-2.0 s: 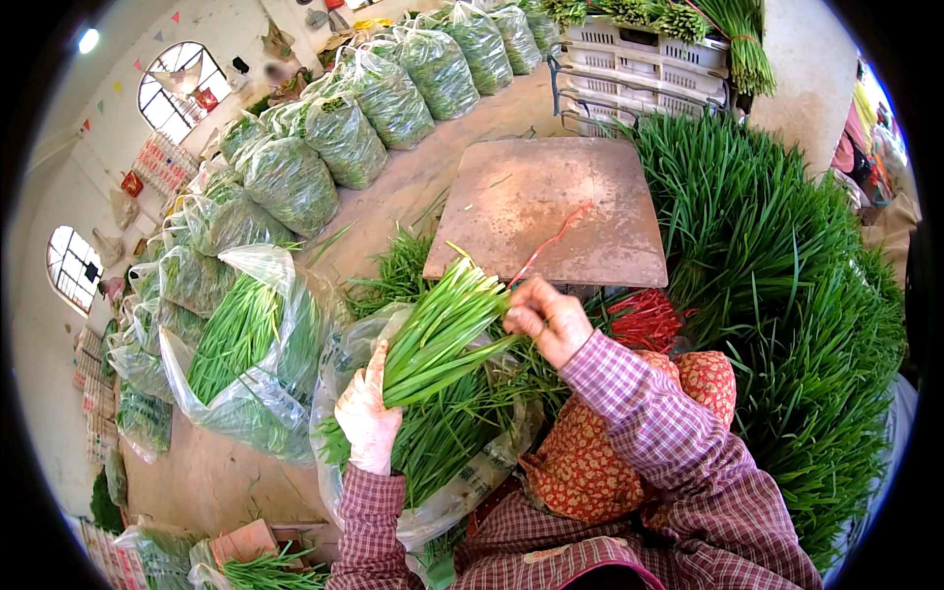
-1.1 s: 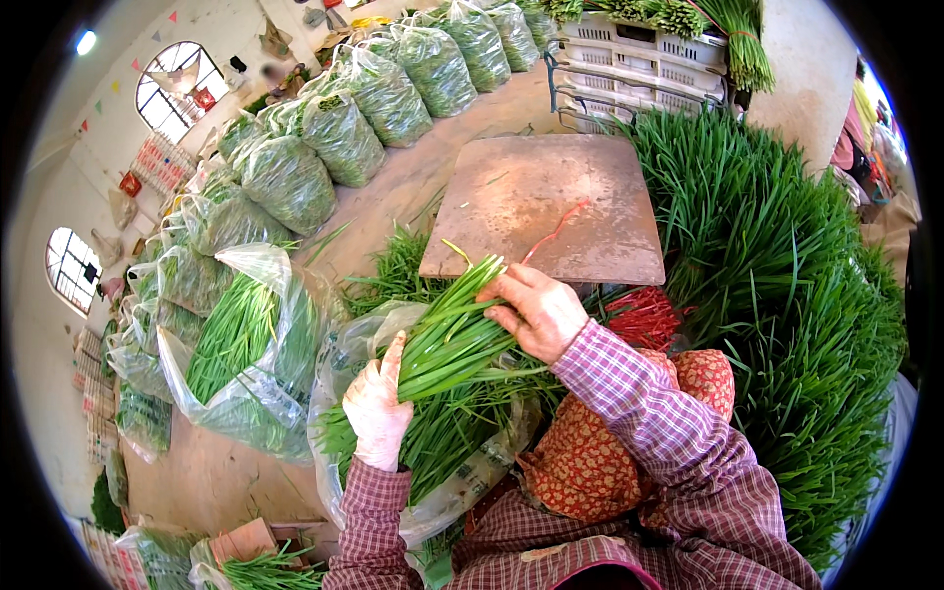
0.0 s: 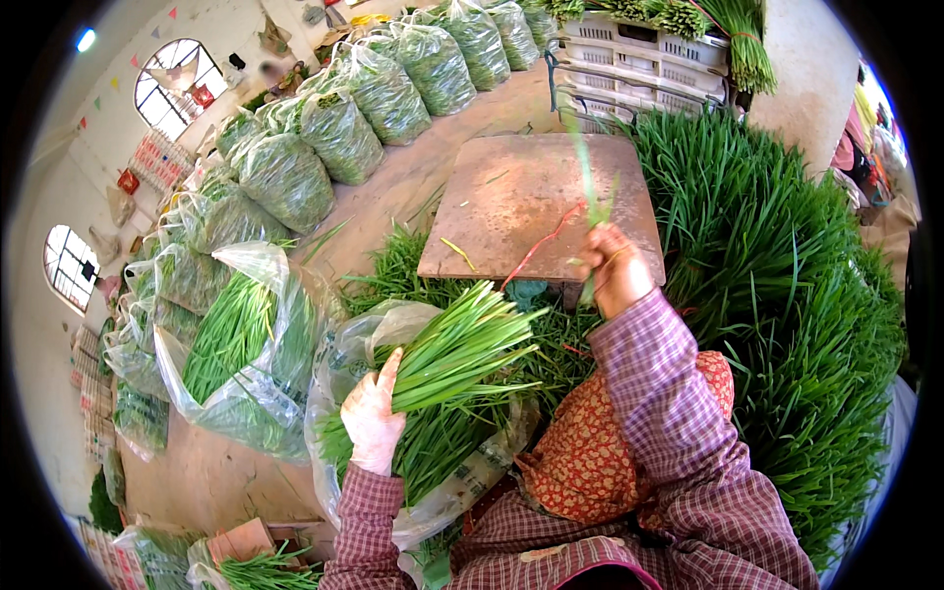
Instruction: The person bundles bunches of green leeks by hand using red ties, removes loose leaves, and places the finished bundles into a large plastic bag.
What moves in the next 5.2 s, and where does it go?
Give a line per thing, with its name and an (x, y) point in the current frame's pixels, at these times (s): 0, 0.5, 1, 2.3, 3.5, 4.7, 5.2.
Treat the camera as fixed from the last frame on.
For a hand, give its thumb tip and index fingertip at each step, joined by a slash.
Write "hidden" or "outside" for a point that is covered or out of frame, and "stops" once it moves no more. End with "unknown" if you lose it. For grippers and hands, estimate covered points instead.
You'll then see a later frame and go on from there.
bunch of green leeks: (440, 358) (445, 360) (445, 364) (419, 367) (423, 397) (437, 400) (447, 403)
left hand: (391, 407)/(396, 350) (389, 409)/(399, 349) (395, 406)/(409, 348) (419, 427)/(441, 417) (419, 468)/(439, 461) (433, 470)/(453, 457) (441, 471)/(461, 452)
right hand: (595, 230)/(591, 233) (511, 317)/(517, 298) (500, 325)/(505, 309) (529, 331)/(525, 303) (570, 235)/(569, 230) (500, 339)/(504, 331) (519, 296)/(520, 299)

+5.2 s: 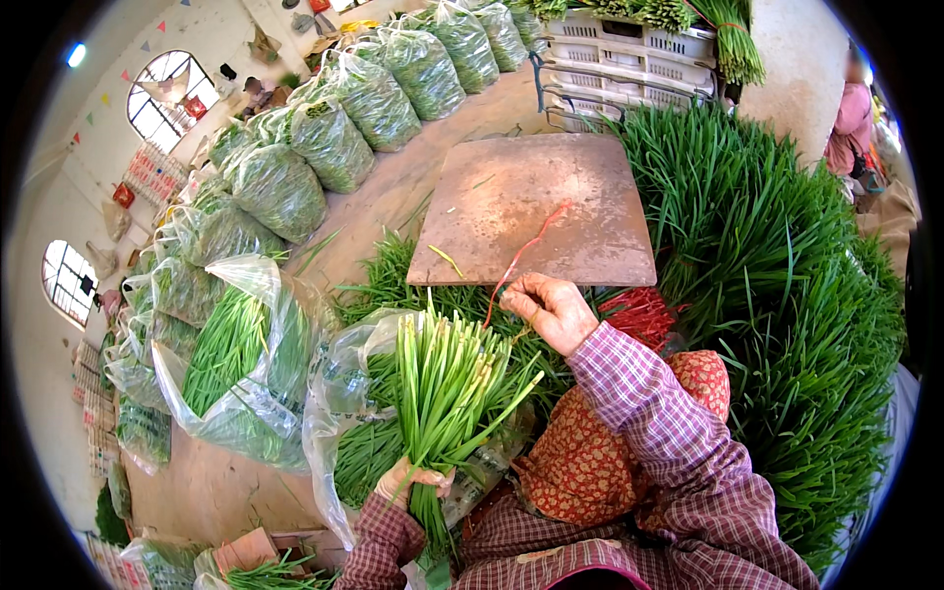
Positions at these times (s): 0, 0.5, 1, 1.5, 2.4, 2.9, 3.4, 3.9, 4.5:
bunch of green leeks: (440, 410) (407, 384) (490, 364) (512, 412) (491, 452) (492, 452) (496, 446) (499, 449) (502, 456)
left hand: (436, 477)/(456, 458) (424, 452)/(435, 429) (531, 430)/(530, 408) (457, 506)/(466, 476) (429, 396)/(429, 350) (440, 397)/(430, 355) (446, 393)/(436, 356) (455, 409)/(480, 340) (462, 413)/(484, 347)
right hand: (505, 302)/(508, 305) (510, 353)/(514, 298) (516, 303)/(472, 313) (520, 349)/(476, 357) (456, 425)/(448, 378) (458, 420)/(476, 333) (470, 421)/(472, 363) (478, 418)/(479, 412) (480, 423)/(474, 406)

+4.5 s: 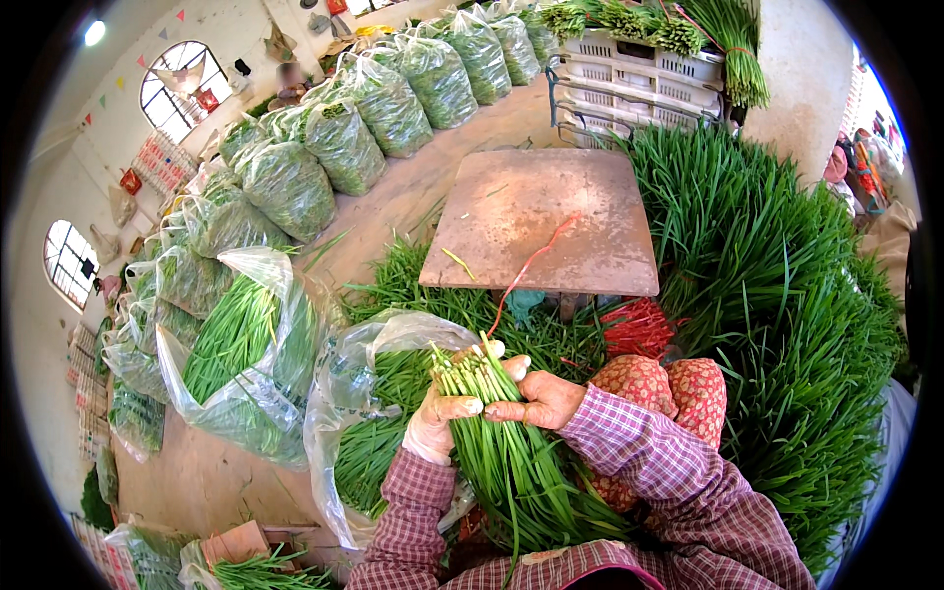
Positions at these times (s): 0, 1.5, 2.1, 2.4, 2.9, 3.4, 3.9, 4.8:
bunch of green leeks: (509, 450) (522, 441) (515, 449) (515, 452) (510, 457) (514, 460) (508, 460) (481, 445)
left hand: (474, 405)/(495, 345) (507, 384)/(517, 350) (512, 393)/(512, 356) (508, 398)/(515, 355) (501, 400)/(514, 358) (507, 407)/(526, 375) (490, 406)/(504, 351) (438, 369)/(451, 329)
right hand: (489, 417)/(482, 403) (530, 322)/(519, 308) (471, 338)/(470, 325) (480, 244)/(482, 232) (500, 347)/(501, 339) (467, 347)/(472, 335) (616, 12)/(603, 5) (432, 336)/(428, 322)

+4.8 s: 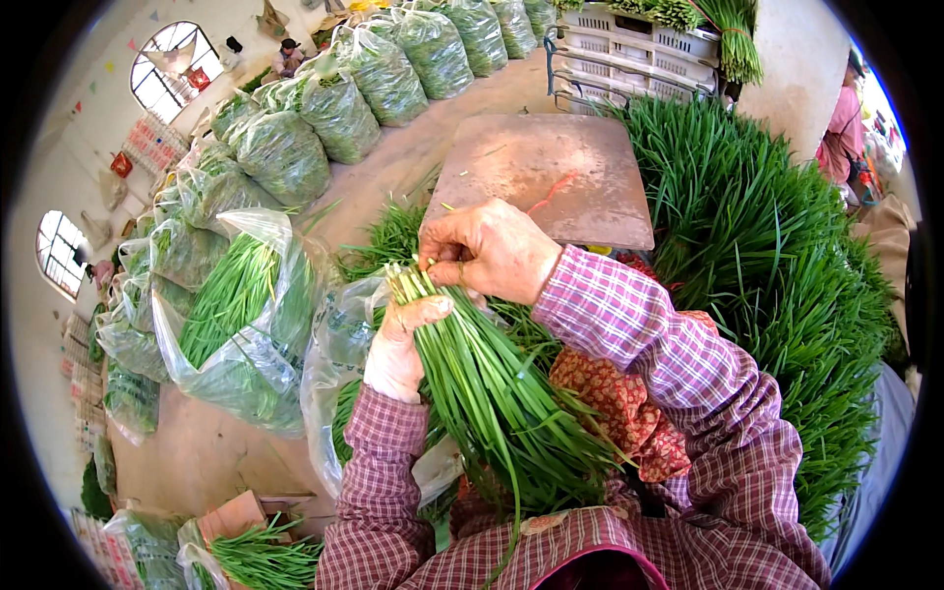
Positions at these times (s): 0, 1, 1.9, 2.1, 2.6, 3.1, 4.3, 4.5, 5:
bunch of green leeks: (484, 383) (366, 301) (401, 310) (398, 320) (438, 333) (442, 345) (484, 385) stops
thin yellowed leek leaf: hidden hidden hidden (449, 257) (456, 227) (519, 197) hidden hidden hidden
left hand: (441, 303)/(453, 269) (250, 248)/(240, 222) (297, 259)/(288, 229) (333, 274)/(324, 240) (388, 284)/(387, 253) (400, 301)/(395, 271) (412, 330)/(416, 277) (417, 332)/(418, 282) (426, 327)/(432, 285)
right hand: (435, 272)/(431, 258) (533, 322)/(533, 313) (465, 267)/(469, 259) (464, 260)/(470, 252) (462, 211)/(458, 213) (520, 178)/(508, 184) (489, 325)/(488, 336) (497, 322)/(492, 315) (489, 340)/(496, 312)

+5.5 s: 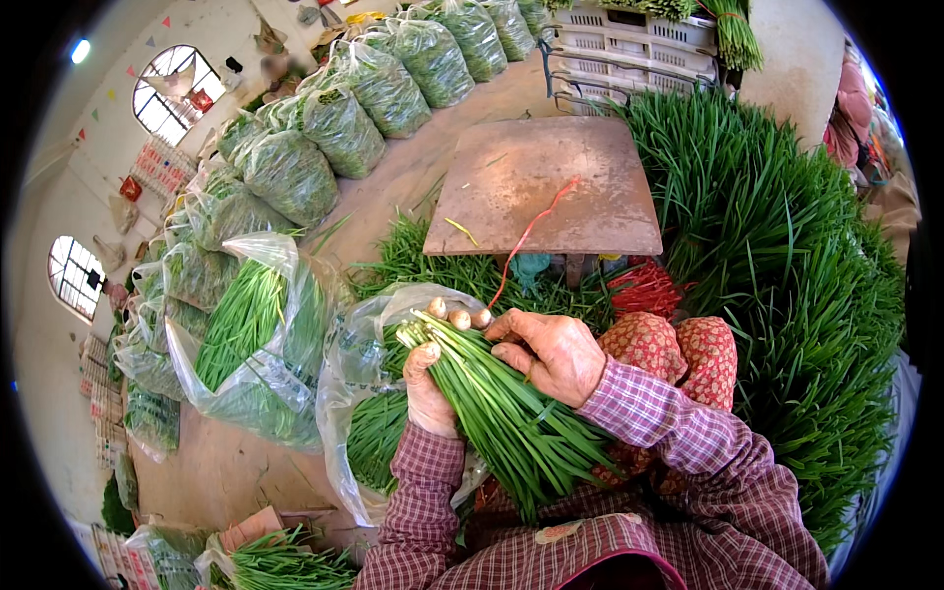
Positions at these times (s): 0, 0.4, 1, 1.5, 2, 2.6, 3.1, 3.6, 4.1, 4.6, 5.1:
bunch of green leeks: (499, 406) (503, 404) (507, 390) (514, 390) (508, 396) stops
left hand: (435, 350)/(442, 312) (437, 335)/(437, 303) (446, 329)/(448, 284) (444, 335)/(447, 287) (436, 344)/(444, 282) (446, 345)/(458, 280) (458, 340)/(473, 276) (468, 338)/(485, 280) (467, 337)/(488, 281) (464, 341)/(487, 284) (461, 343)/(487, 285)
right hand: (500, 355)/(502, 334) (487, 384)/(496, 335) (513, 335)/(510, 319) (505, 353)/(510, 322) (512, 346)/(496, 310) (509, 346)/(500, 329) (520, 339)/(513, 322) (524, 336)/(523, 324) stops

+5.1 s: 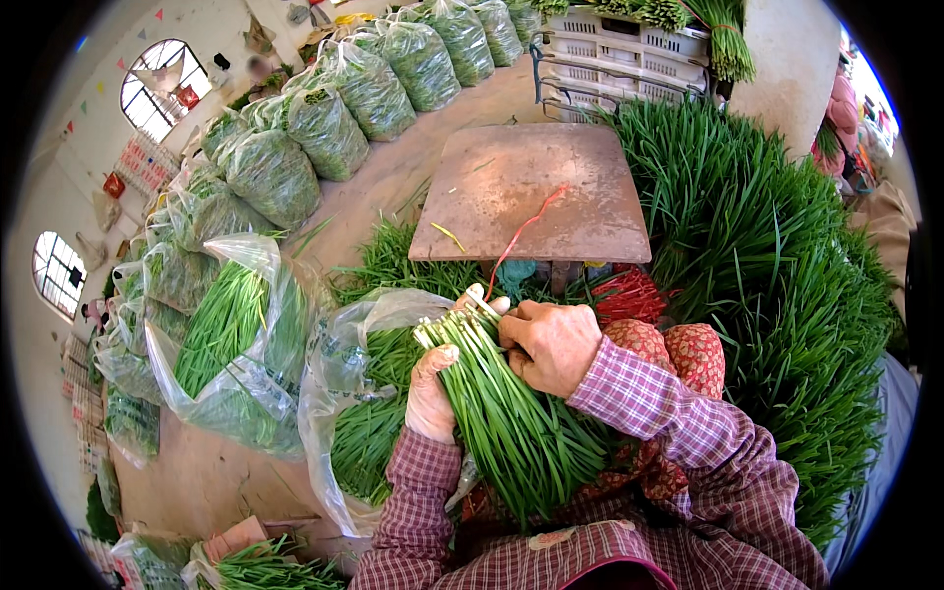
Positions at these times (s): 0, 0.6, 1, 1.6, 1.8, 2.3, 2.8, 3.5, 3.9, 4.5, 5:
bunch of green leeks: (504, 410) (512, 414) (517, 413) (518, 415) (522, 417) (520, 417) (520, 420) (522, 418) (512, 408) (380, 331) (411, 317)
left hand: (453, 352)/(477, 292) (464, 353)/(483, 300) (463, 354)/(479, 300) (466, 353)/(480, 307) (466, 356)/(479, 307) (465, 359)/(484, 307) (478, 368)/(503, 319) (495, 362)/(508, 324) (477, 340)/(479, 301) (321, 257)/(300, 236) (576, 310)/(574, 292)
right hand: (516, 349)/(515, 338) (521, 356)/(517, 351) (519, 363)/(515, 353) (528, 366)/(526, 349) (552, 329)/(546, 323) (547, 323)/(547, 269) (500, 357)/(493, 304) (499, 345)/(499, 318) (478, 318)/(465, 283) (526, 335)/(525, 281) (504, 289)/(532, 255)

